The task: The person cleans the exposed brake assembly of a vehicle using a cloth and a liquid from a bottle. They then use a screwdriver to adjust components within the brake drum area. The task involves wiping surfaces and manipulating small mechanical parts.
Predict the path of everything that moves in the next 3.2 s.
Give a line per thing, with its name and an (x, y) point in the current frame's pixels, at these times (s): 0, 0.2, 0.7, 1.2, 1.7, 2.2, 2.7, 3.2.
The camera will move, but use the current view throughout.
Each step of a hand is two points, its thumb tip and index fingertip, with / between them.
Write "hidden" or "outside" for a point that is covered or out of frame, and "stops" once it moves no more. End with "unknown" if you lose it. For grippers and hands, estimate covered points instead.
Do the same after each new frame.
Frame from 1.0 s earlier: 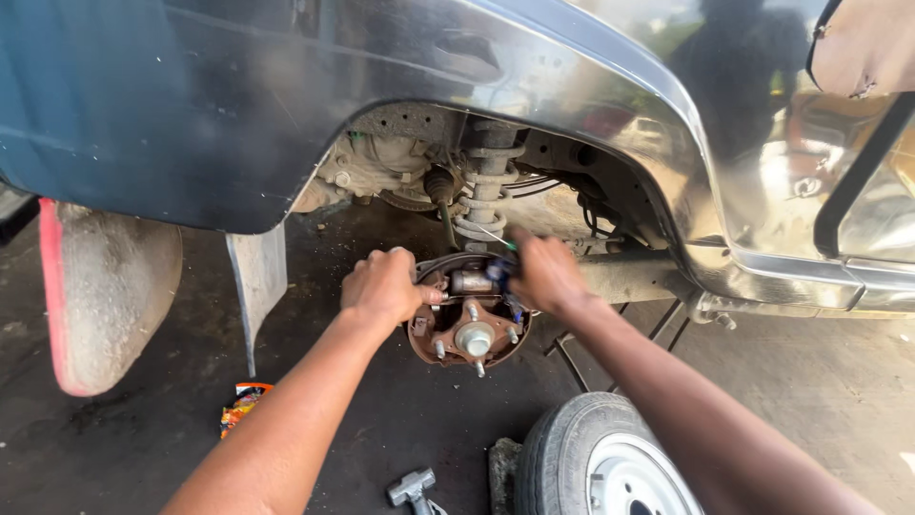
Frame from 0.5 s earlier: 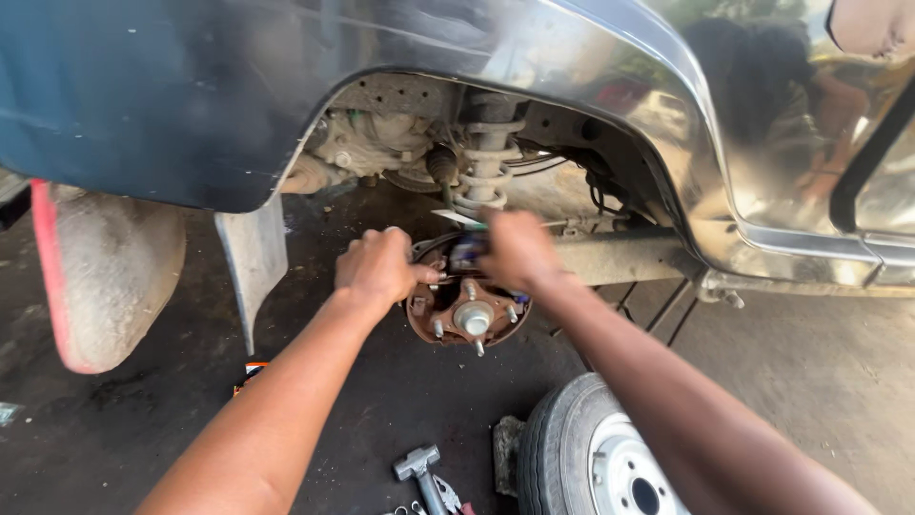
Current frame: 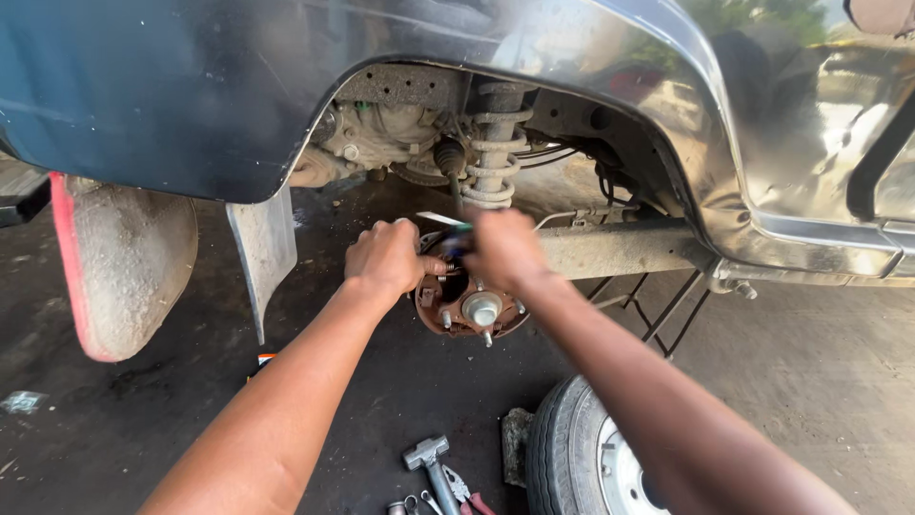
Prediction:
green-handled screwdriver: (459, 225) (459, 233) (527, 248) (542, 319) (500, 338) (501, 363) (527, 318) (524, 314)
blue and white cloth: (456, 249) (447, 256) (510, 260) (519, 334) (525, 325) (468, 422) (424, 343) (365, 370)
left hand: (443, 272)/(409, 248) (436, 269)/(407, 244) (449, 269)/(408, 248) (444, 267)/(406, 252) (445, 266)/(407, 250) (450, 339)/(410, 328) (444, 312)/(439, 299) (419, 295)/(391, 334)
right hand: (481, 251)/(470, 225) (477, 263)/(464, 223) (552, 267)/(537, 240) (539, 332)/(538, 324) (502, 346)/(504, 321) (479, 387)/(481, 384) (510, 361)/(523, 343) (535, 339)/(522, 331)

